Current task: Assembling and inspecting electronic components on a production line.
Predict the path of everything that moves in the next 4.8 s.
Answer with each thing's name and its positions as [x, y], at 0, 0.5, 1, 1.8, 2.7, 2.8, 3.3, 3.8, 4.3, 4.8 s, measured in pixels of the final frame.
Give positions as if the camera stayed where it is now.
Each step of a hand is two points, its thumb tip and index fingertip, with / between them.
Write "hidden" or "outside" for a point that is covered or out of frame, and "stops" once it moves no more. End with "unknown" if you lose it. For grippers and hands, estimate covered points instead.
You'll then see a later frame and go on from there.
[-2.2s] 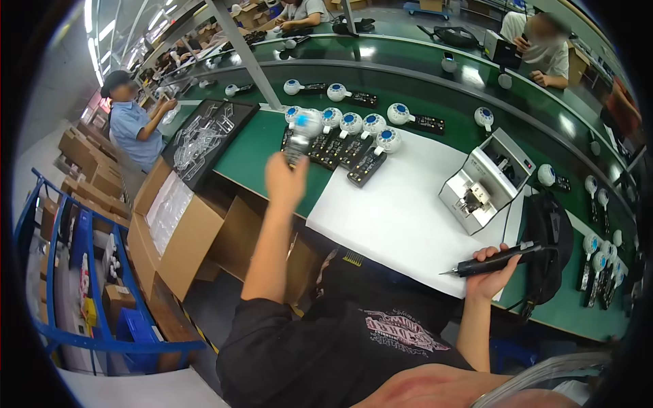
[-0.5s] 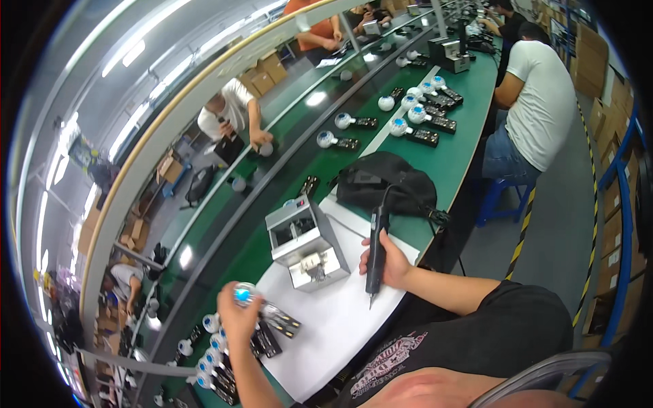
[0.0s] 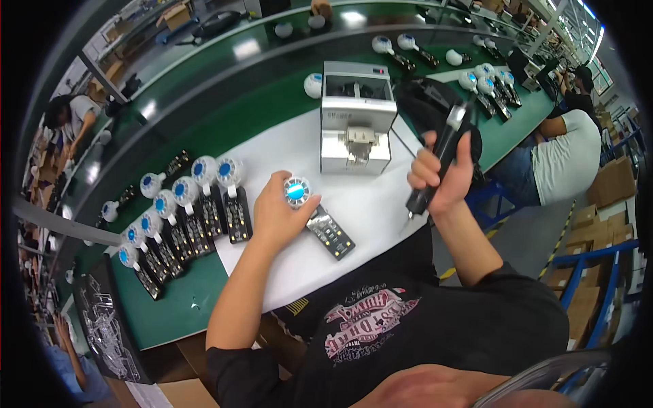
black electric screwdriver: [439, 161] [386, 102] [368, 161] [399, 155] [345, 184] [345, 185] [340, 184] [421, 130] [403, 176] [394, 183]
white mini fan with open black handle: [314, 214] [305, 222] [305, 219] [305, 218] [304, 224] [305, 225] [306, 221] [309, 218] [300, 213] [302, 209]
left hand: [313, 198]/[288, 176] [323, 209]/[297, 184] [322, 206]/[296, 185] [318, 205]/[294, 186] [318, 202]/[293, 185] [318, 202]/[293, 185] [317, 200]/[292, 182] [318, 204]/[294, 185] [307, 194]/[280, 179] [306, 192]/[280, 177]
right hand: [464, 135]/[427, 132] [393, 126]/[361, 83] [418, 170]/[335, 138] [456, 171]/[376, 127] [405, 202]/[311, 161] [405, 199]/[310, 160] [404, 190]/[305, 166] [454, 163]/[399, 97] [448, 191]/[374, 147] [439, 206]/[366, 160]

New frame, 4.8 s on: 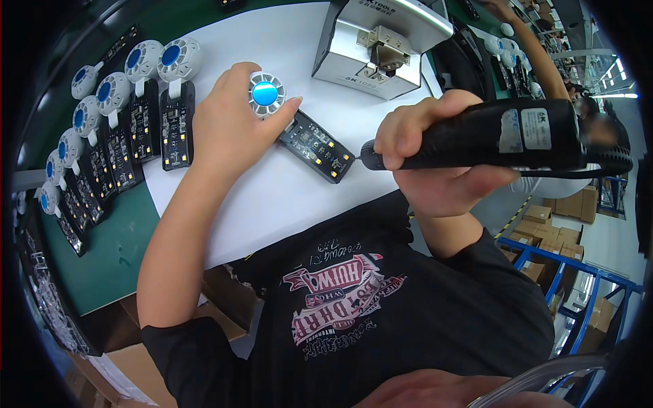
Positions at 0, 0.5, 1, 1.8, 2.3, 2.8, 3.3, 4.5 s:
black electric screwdriver: [474, 136] [513, 57] [471, 149] [464, 117] [451, 129] [454, 128] [457, 126] [433, 111]
white mini fan with open black handle: [295, 126] [298, 135] [292, 129] [335, 280] hidden hidden hidden hidden
white mini fan with open black handle: hidden [109, 27] [109, 27] [109, 27] [109, 27] [109, 27] [98, 45] hidden
white mini fan with open black handle: hidden outside outside outside outside outside [138, 10] hidden
left hand: [291, 101]/[256, 74] [292, 107]/[255, 79] [291, 101]/[254, 76] [271, 108]/[231, 70] outside [146, 28]/[123, 47] [111, 63]/[85, 73] [248, 84]/[226, 87]
right hand: [520, 195]/[441, 83] [522, 100]/[462, 9] [530, 207]/[437, 77] [498, 107]/[465, 88] [478, 117]/[454, 104] [478, 119]/[454, 105] [478, 122]/[454, 109] [457, 99]/[428, 93]

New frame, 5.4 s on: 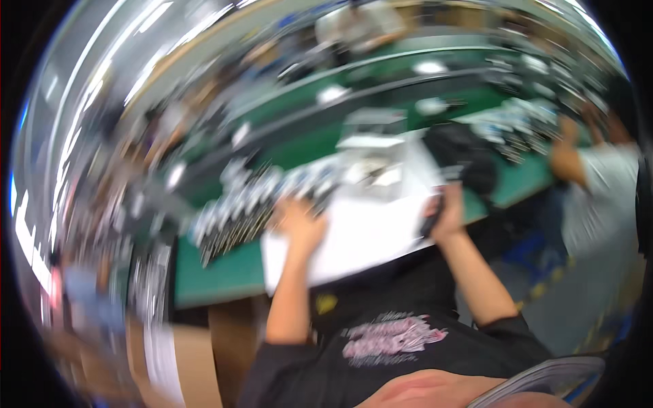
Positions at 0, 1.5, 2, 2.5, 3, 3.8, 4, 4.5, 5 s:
black electric screwdriver: [435, 209] [442, 203] [443, 203] [446, 201] [442, 201] [436, 195] [438, 197] [431, 199] [424, 195]
white mini fan with open black handle: [220, 237] [220, 237] [238, 203] [207, 232] [224, 225] stops
white mini fan with open black handle: [233, 227] [233, 227] [252, 202] [218, 227] [241, 215] stops
white mini fan with open black handle: [261, 212] [261, 212] [268, 198] [231, 224] [248, 215] stops
white mini fan with open black handle: hidden [301, 207] [301, 207] [301, 207] [299, 202] [287, 191] hidden hidden hidden
white mini fan with open black handle: hidden [323, 203] [323, 203] [323, 203] [319, 201] [294, 197] [287, 196] stops
left hand: [324, 215]/[300, 199] [256, 211]/[238, 203] [272, 200]/[245, 197] [249, 216]/[226, 220] [319, 220]/[292, 198] [336, 241]/[328, 230] [340, 239]/[332, 229] [341, 240]/[335, 230] [329, 237]/[325, 228]
right hand: [454, 182]/[439, 191] [458, 180]/[438, 184] [458, 181]/[438, 184] [459, 183]/[438, 186] [457, 180]/[435, 184] [448, 174]/[429, 182] [448, 172]/[431, 183] [438, 170]/[425, 182] [432, 171]/[419, 183]

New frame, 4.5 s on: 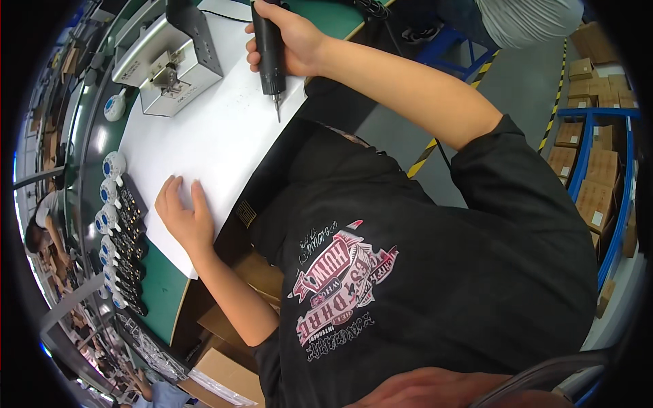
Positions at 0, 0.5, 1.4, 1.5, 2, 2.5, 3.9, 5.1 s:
black electric screwdriver: [269, 46] [254, 48] [276, 43] [278, 41] [276, 37] [277, 45] [89, 105] [85, 70]
white mini fan with open black handle: hidden hidden outside outside [160, 3] hidden [170, 152] [168, 154]
left hand: [193, 182]/[180, 176] [183, 187]/[172, 182] [104, 139]/[101, 141] [107, 103]/[104, 106] [164, 2]/[147, 7] [67, 106]/[48, 115] [169, 146]/[152, 135] [170, 146]/[155, 135]
right hand: [256, 4]/[249, 31] [243, 10]/[237, 37] [282, 8]/[259, 31] [290, 9]/[260, 30] [292, 19]/[258, 36] [299, 12]/[258, 31] [78, 95]/[79, 94] [76, 90]/[88, 56]

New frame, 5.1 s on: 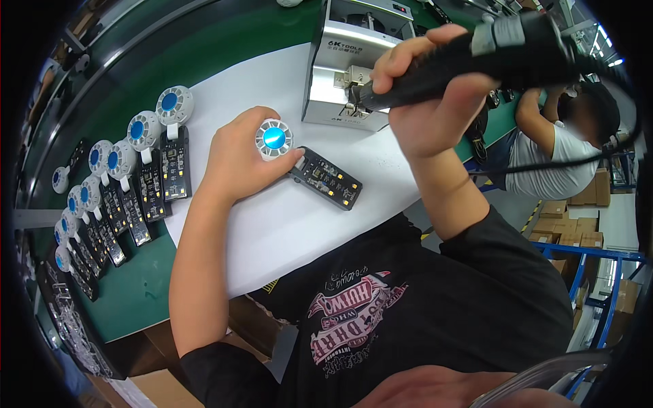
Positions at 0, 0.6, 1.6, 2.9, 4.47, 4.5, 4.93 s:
black electric screwdriver: [464, 63] [408, 112] [399, 106] [452, 121] [472, 139] [471, 139] [467, 150]
white mini fan with open black handle: [304, 164] [305, 168] [306, 169] [288, 156] [313, 159] stops
left hand: [297, 154]/[276, 125] [304, 152]/[281, 122] [303, 152]/[280, 122] [276, 146]/[258, 114] [300, 142]/[276, 112] stops
right hand: [491, 98]/[420, 19] [483, 142]/[360, 66] [448, 155]/[324, 83] [492, 165]/[409, 98] [514, 187]/[393, 85] [512, 188]/[391, 88] [501, 196]/[389, 114]

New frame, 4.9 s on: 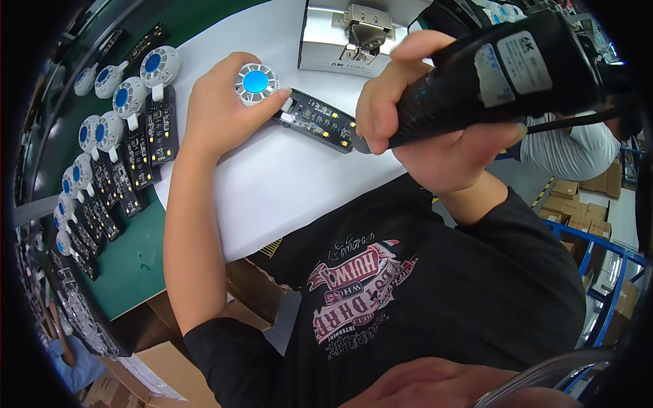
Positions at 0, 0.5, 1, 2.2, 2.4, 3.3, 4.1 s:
black electric screwdriver: [480, 87] [482, 51] [444, 81] [507, 36] outside [429, 36] [471, 29]
white mini fan with open black handle: [292, 107] [292, 110] [130, 26] [70, 58] stops
white mini fan with open black handle: hidden outside outside [288, 117] [305, 121] [314, 115] [302, 117]
left hand: [283, 94]/[257, 68] [269, 103]/[238, 71] [119, 26]/[99, 40] [280, 97]/[260, 68] [296, 100]/[267, 72] [304, 92]/[273, 67] [290, 97]/[257, 77]
right hand: [530, 154]/[374, 44] [520, 38]/[473, 16] [470, 61]/[434, 54] [556, 47]/outside [538, 27]/outside [507, 102]/[357, 6] [555, 69]/outside

